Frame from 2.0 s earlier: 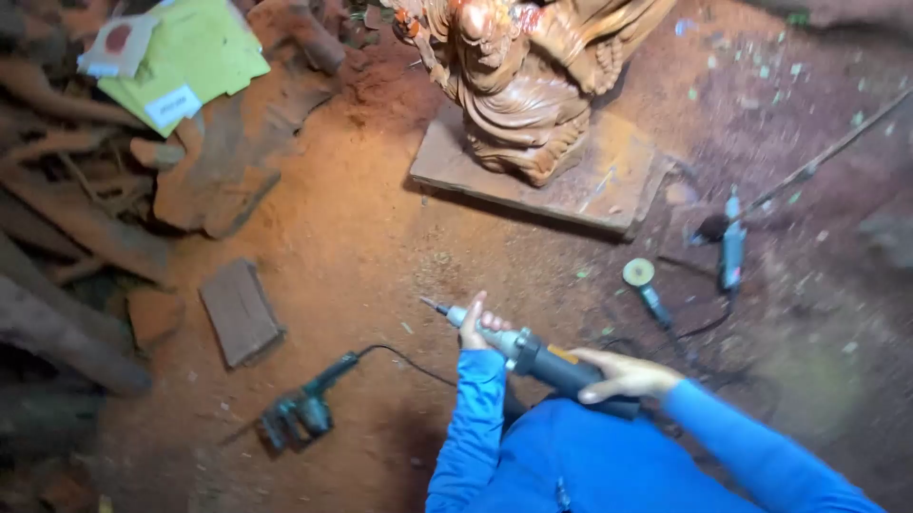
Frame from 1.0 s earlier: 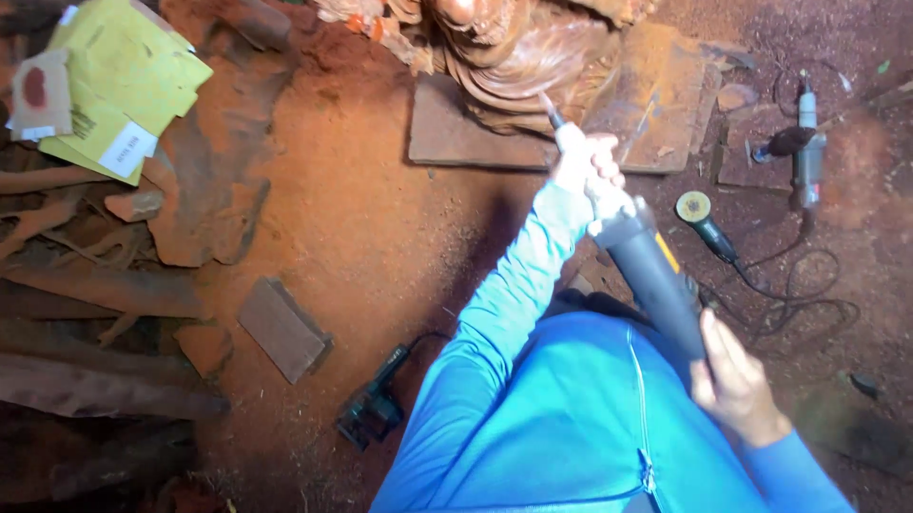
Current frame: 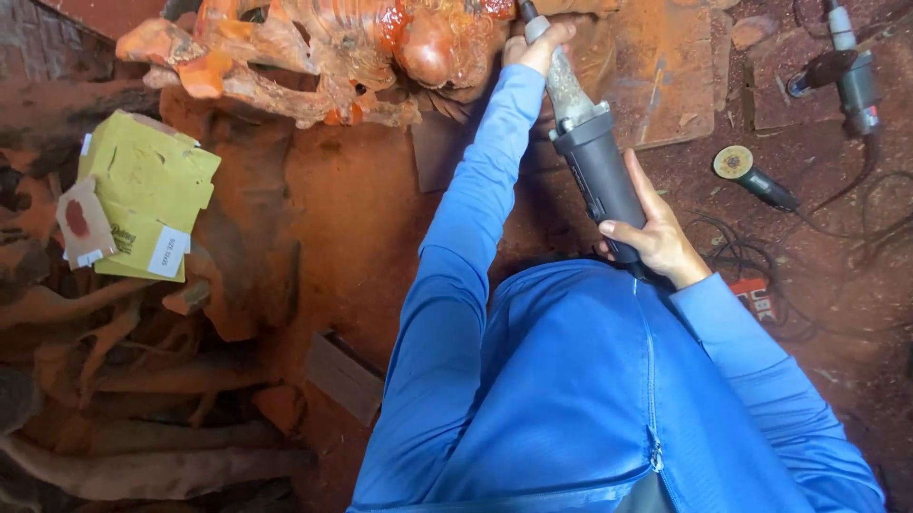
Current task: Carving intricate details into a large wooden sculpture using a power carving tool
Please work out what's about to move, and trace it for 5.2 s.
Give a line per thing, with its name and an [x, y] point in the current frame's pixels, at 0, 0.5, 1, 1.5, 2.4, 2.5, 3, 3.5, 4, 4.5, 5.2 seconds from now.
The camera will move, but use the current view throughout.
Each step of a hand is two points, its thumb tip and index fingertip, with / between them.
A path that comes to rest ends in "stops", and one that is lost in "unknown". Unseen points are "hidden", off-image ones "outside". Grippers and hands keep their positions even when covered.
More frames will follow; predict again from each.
dark grey die grinder with silver neck: [585, 140] [571, 132] [570, 132] [575, 124] [582, 115] [585, 116] [587, 116] [585, 122] [590, 113] [590, 111] [598, 101]
left hand: [569, 29]/[551, 46] [554, 28]/[546, 41] [545, 30]/[533, 47] [538, 31]/[532, 43] [541, 27]/[540, 41] [541, 28]/[541, 41] [550, 19]/[538, 39] [547, 34]/[540, 44] [561, 15]/[552, 36] [562, 16]/[543, 35] [558, 9]/[548, 24]
right hand: [604, 226]/[633, 148] [587, 215]/[613, 140] [591, 210]/[608, 133] [603, 204]/[614, 127] [615, 197]/[623, 118] [619, 197]/[625, 115] [610, 201]/[625, 116] [614, 206]/[629, 125] [608, 206]/[632, 120] [613, 202]/[637, 118] [627, 192]/[646, 104]

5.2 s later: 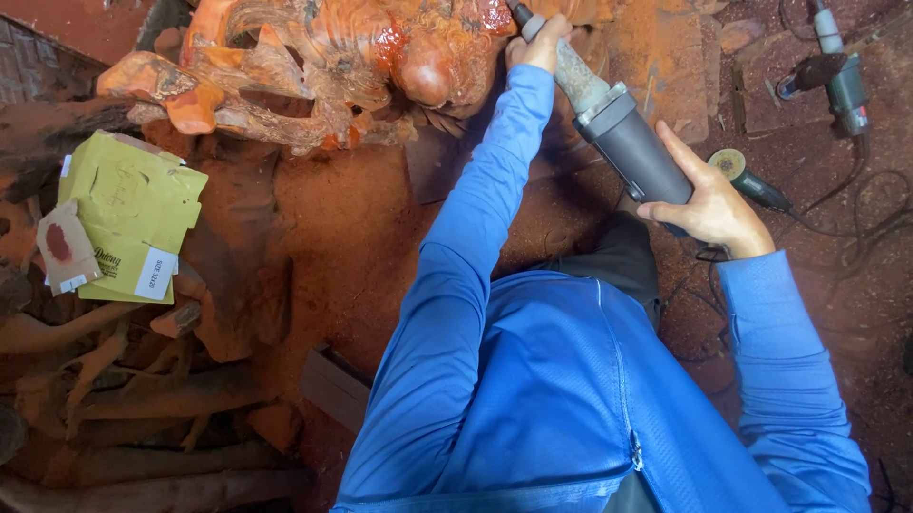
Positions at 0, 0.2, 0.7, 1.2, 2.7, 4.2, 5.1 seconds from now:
dark grey die grinder with silver neck: [609, 120] [612, 122] [610, 129] [614, 125] [616, 126] [622, 126] [645, 92]
left hand: [566, 26]/[553, 41] [573, 28]/[559, 47] [558, 41]/[549, 47] [553, 43]/[545, 39] [551, 45]/[542, 38] [581, 43]/[556, 47] [579, 13]/[558, 14]
right hand: [643, 213]/[661, 123] [645, 216]/[662, 129] [644, 215]/[657, 126] [656, 206]/[661, 117] [658, 209]/[662, 120] [651, 203]/[659, 121] [683, 157]/[677, 76]

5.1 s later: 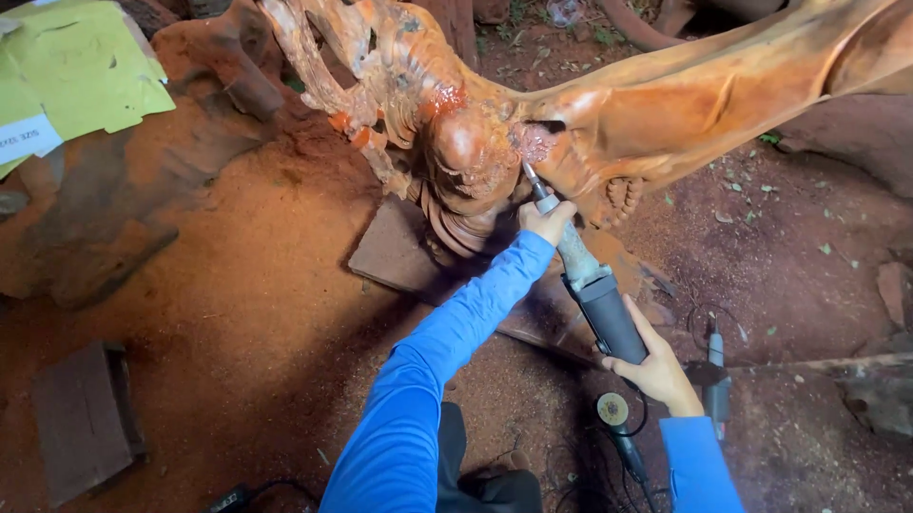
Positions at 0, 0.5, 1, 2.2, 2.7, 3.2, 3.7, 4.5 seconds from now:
dark grey die grinder with silver neck: [595, 291] [606, 282] [613, 277] [622, 278] [627, 276] [632, 277] [632, 279] [623, 273]
left hand: [576, 205]/[560, 199] [584, 202]/[569, 206] [581, 200]/[577, 209] [588, 202]/[588, 195] [586, 202]/[588, 192] [592, 198]/[590, 186] [602, 193]/[592, 186] [587, 189]/[586, 183]
right hand: [602, 359]/[624, 292] [617, 349]/[632, 284] [632, 340]/[641, 276] [645, 337]/[651, 273] [651, 340]/[658, 275] [661, 354]/[670, 278] [653, 358]/[669, 285] [650, 356]/[670, 279]

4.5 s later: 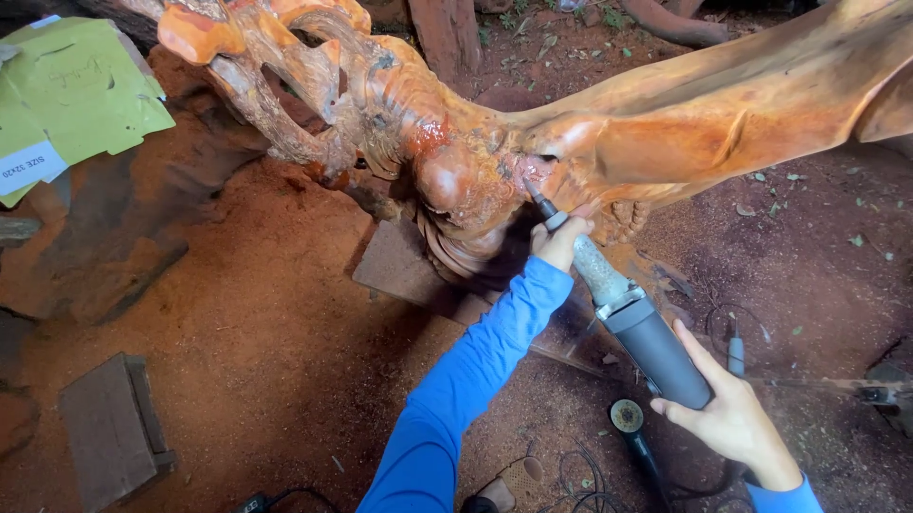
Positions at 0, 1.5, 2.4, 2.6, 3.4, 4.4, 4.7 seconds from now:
dark grey die grinder with silver neck: [626, 313] [624, 318] [622, 310] [624, 309] [618, 307] [581, 319] [585, 312]
left hand: [586, 223]/[586, 212] [597, 223]/[596, 207] [576, 223]/[583, 210] [577, 225]/[583, 208] [579, 215]/[579, 213] [576, 215]/[567, 226] [571, 208]/[560, 222]
right hand: [656, 406]/[678, 320] [636, 411]/[667, 332] [651, 389]/[668, 310] [653, 390]/[670, 311] [642, 391]/[666, 309] [570, 408]/[619, 337] [579, 403]/[626, 330]

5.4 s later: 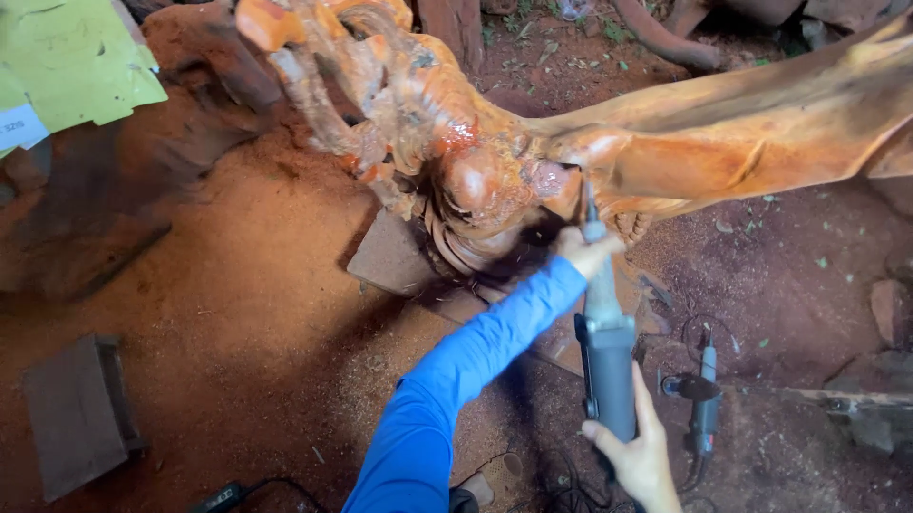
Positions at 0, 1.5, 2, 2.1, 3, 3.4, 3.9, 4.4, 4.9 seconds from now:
dark grey die grinder with silver neck: [606, 336] [352, 280] [362, 284] [366, 286] [384, 316] [391, 328] [407, 331] [409, 334] [424, 343]
left hand: [621, 241]/[611, 242] [460, 191]/[451, 215] [463, 197]/[456, 216] [459, 199]/[455, 215] [454, 218]/[454, 236] [451, 228]/[474, 221] [459, 232]/[464, 245] [456, 236]/[472, 236] [465, 237]/[471, 247]
right hand: [586, 424]/[638, 363] [207, 386]/[265, 354] [227, 390]/[276, 360] [233, 400]/[288, 366] [280, 433]/[348, 375] [301, 447]/[359, 386] [326, 445]/[376, 387] [335, 443]/[392, 379] [360, 467]/[411, 402]

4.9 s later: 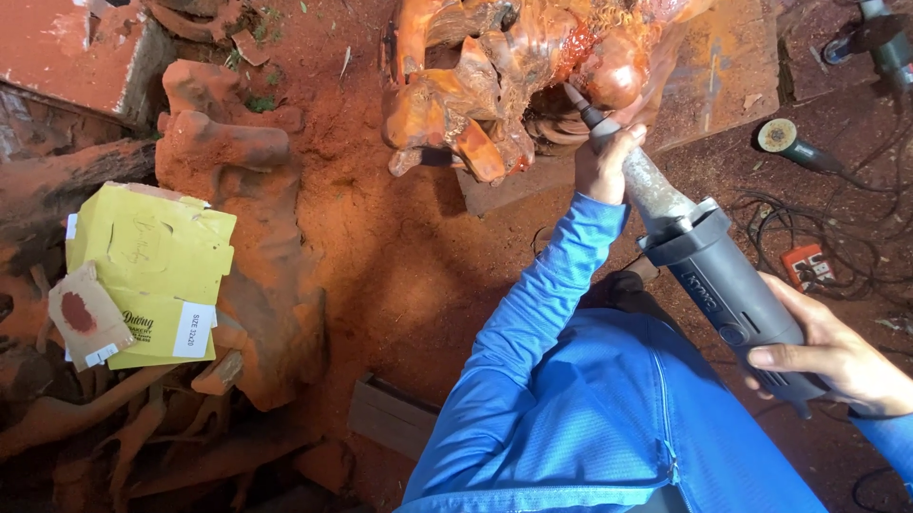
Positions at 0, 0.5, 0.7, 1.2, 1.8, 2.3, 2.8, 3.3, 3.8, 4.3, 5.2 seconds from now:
dark grey die grinder with silver neck: [690, 242] [698, 236] [707, 235] [718, 223] [718, 229] [723, 222] [735, 221] [748, 218] [745, 219] [716, 223] [698, 237]
left hand: [636, 129]/[639, 129] [638, 136]/[643, 110] [646, 135]/[644, 103] [649, 130]/[646, 98] [648, 129]/[649, 95] [651, 127]/[663, 140] [656, 131]/[666, 135] [666, 129]/[662, 101] [668, 122]/[676, 131] [643, 129]/[655, 139] [644, 128]/[654, 115]
right hand: [749, 358]/[720, 289] [767, 346]/[740, 277] [773, 347]/[751, 260] [793, 327]/[767, 238] [766, 325]/[763, 229] [774, 323]/[771, 227] [784, 318]/[784, 221] [801, 313]/[794, 215] [792, 318]/[791, 220] [763, 328]/[765, 230] [728, 345]/[746, 245]

